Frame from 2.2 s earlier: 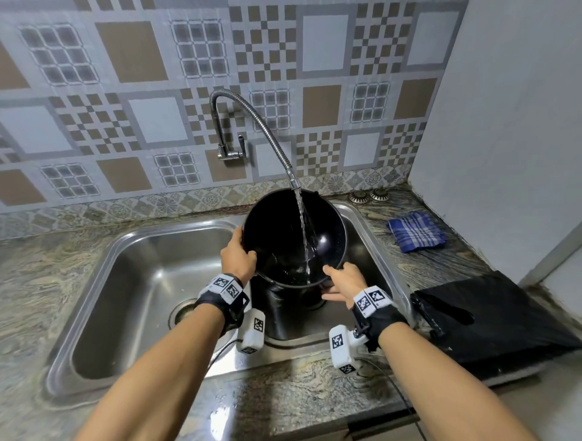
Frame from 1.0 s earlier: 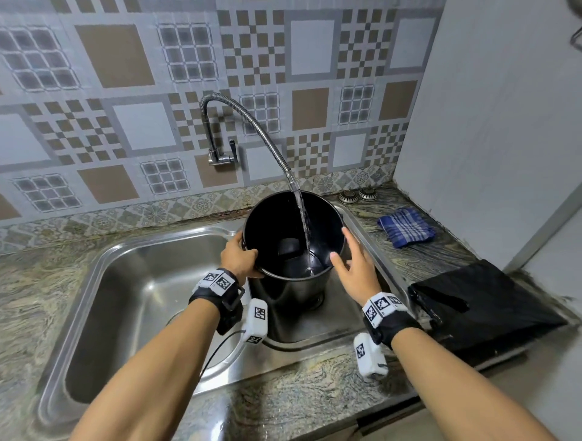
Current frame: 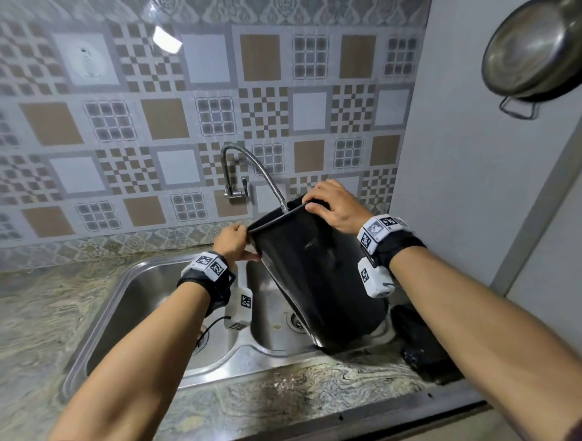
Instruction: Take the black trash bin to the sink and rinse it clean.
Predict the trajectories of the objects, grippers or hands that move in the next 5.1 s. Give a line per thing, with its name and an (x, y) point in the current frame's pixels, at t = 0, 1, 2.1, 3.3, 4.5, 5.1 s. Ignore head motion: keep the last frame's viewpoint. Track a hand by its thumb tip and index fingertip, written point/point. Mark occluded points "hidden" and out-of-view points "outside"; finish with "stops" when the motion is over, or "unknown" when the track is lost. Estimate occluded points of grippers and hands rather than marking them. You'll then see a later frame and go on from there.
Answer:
black trash bin: (318, 273) (375, 319) (355, 304) (327, 279) (311, 270) (309, 264)
left hand: (247, 229)/(252, 235) (295, 262)/(302, 263) (289, 281)/(293, 287) (264, 265)/(270, 269) (255, 254)/(260, 241) (251, 249)/(253, 245)
right hand: (306, 205)/(304, 205) (328, 222)/(325, 225) (303, 252)/(312, 250) (332, 240)/(330, 232) (359, 247)/(363, 242) (353, 259)/(355, 258)

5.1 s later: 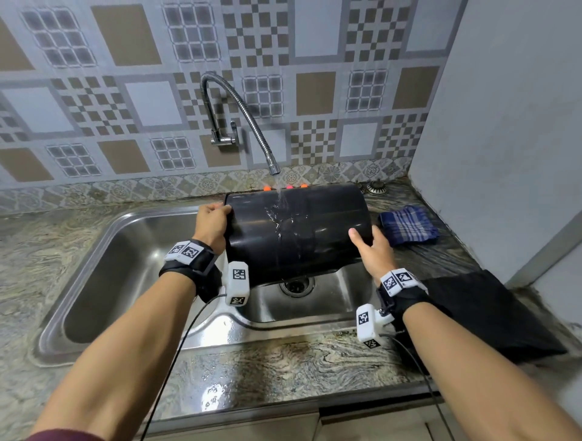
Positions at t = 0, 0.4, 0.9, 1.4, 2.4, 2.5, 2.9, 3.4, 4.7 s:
black trash bin: (298, 233) (301, 240) (298, 241) (296, 245) (297, 243) (296, 245) (295, 241) (291, 230) (300, 232)
left hand: (230, 212)/(231, 207) (236, 208)/(246, 203) (233, 216)/(241, 210) (224, 221)/(232, 212) (231, 221)/(237, 206) (229, 214)/(233, 212) (228, 226)/(236, 207) (222, 213)/(221, 202) (238, 246)/(246, 221)
right hand: (352, 230)/(355, 228) (357, 218)/(360, 223) (357, 208)/(362, 203) (349, 206)/(359, 196) (345, 195)/(365, 195) (348, 193)/(363, 198) (348, 186)/(358, 195) (347, 202)/(349, 213) (349, 213)/(356, 217)

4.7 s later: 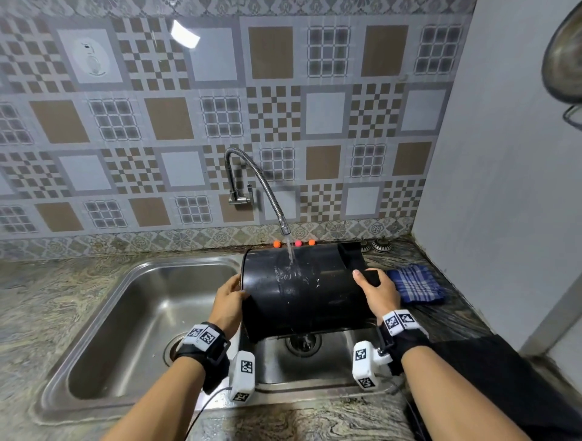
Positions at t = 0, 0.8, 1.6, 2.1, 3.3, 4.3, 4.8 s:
left hand: (248, 301)/(257, 276) (243, 265)/(248, 258) (254, 291)/(248, 267) (247, 271)/(252, 269) (253, 276)/(252, 258) (239, 264)/(239, 258) (243, 262)/(247, 256)
right hand: (354, 272)/(361, 275) (358, 287)/(367, 281) (364, 259)/(373, 257) (357, 258)/(368, 253) (364, 265)/(367, 265) (357, 279)/(358, 284) (359, 275)/(361, 278)

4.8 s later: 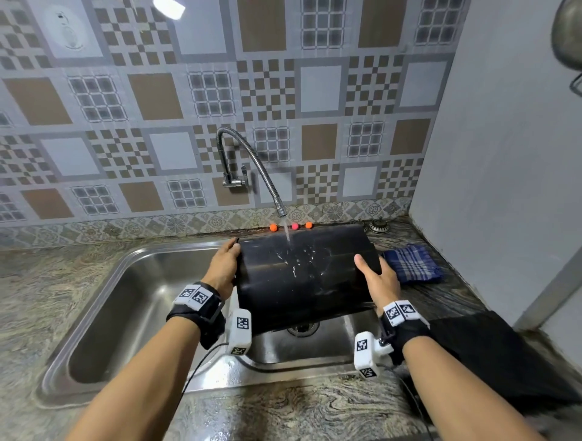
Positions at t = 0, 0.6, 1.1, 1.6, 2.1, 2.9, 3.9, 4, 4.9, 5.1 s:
black trash bin: (306, 277) (311, 276) (310, 277) (307, 284) (305, 279) (306, 280) (316, 291) stops
left hand: (239, 245)/(243, 240) (249, 247)/(256, 250) (248, 255)/(258, 243) (247, 264)/(250, 242) (243, 255)/(238, 251) (246, 249)/(251, 248) (251, 264)/(253, 258) stops
right hand: (357, 256)/(359, 259) (363, 245)/(366, 251) (365, 244)/(366, 247) (360, 246)/(370, 242) (359, 268)/(362, 268) (361, 243)/(362, 252) (306, 187)/(303, 187) (292, 185)/(289, 183) (249, 165)/(248, 169) (250, 165)/(248, 167)

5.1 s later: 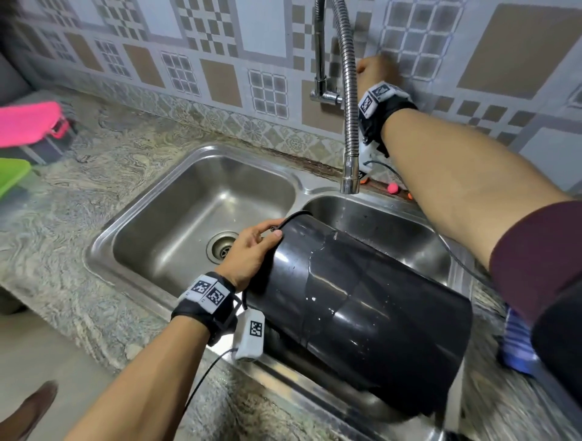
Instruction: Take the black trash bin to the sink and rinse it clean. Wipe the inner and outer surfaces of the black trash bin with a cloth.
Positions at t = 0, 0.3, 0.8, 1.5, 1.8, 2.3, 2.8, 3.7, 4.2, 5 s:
black trash bin: (359, 311) (362, 307) (338, 292) (330, 319) (336, 313) (335, 304) (335, 304) (341, 302) (352, 308) (365, 316)
blue plaid cloth: (518, 344) (518, 344) (518, 344) (518, 344) (518, 344) (518, 344) (518, 344) (518, 344) (518, 344) (553, 314)
left hand: (283, 233)/(291, 225) (290, 231)/(294, 224) (282, 228)/(291, 219) (270, 235)/(281, 228) (270, 232)/(277, 227) (266, 228)/(274, 218) (267, 230)/(272, 221) (278, 235)/(281, 221) (287, 243)/(290, 234) (318, 261)/(319, 239)
right hand: (358, 72)/(356, 74) (362, 115)/(362, 129) (398, 223)/(395, 218) (435, 342)/(463, 330) (440, 332)/(472, 319) (440, 312)/(471, 294) (436, 311)/(472, 300) (441, 317)/(475, 305) (504, 336)/(521, 326) (558, 331)/(568, 325)

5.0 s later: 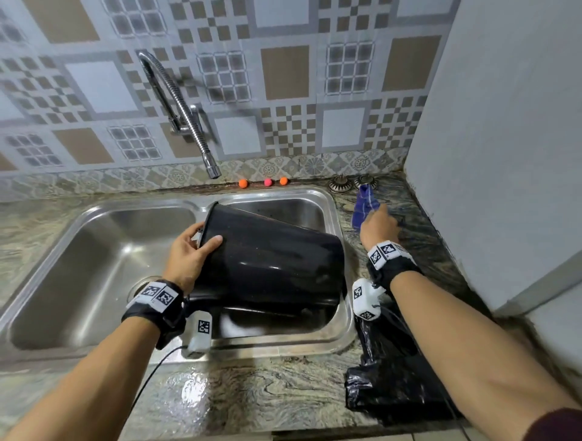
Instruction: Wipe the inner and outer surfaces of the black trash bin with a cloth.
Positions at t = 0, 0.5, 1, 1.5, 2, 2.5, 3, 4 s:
black trash bin: (270, 261) (235, 247) (236, 252) (239, 258) (244, 282) (238, 283) (237, 278) (232, 280)
blue plaid cloth: (366, 206) (323, 212) (310, 225) (302, 229) (301, 245) (278, 238) (245, 273) (254, 281)
left hand: (221, 238)/(215, 223) (232, 235)/(233, 207) (251, 287)/(268, 267) (196, 234)/(189, 208) (195, 263)/(191, 256) (187, 262)/(198, 241) (187, 292)/(196, 239) (191, 274)/(203, 228)
right hand: (374, 214)/(380, 210) (338, 207)/(339, 211) (313, 225)/(320, 227) (299, 248)/(304, 250) (301, 264)/(311, 244) (291, 260)/(298, 245) (257, 273)/(261, 267) (256, 277)/(266, 286)

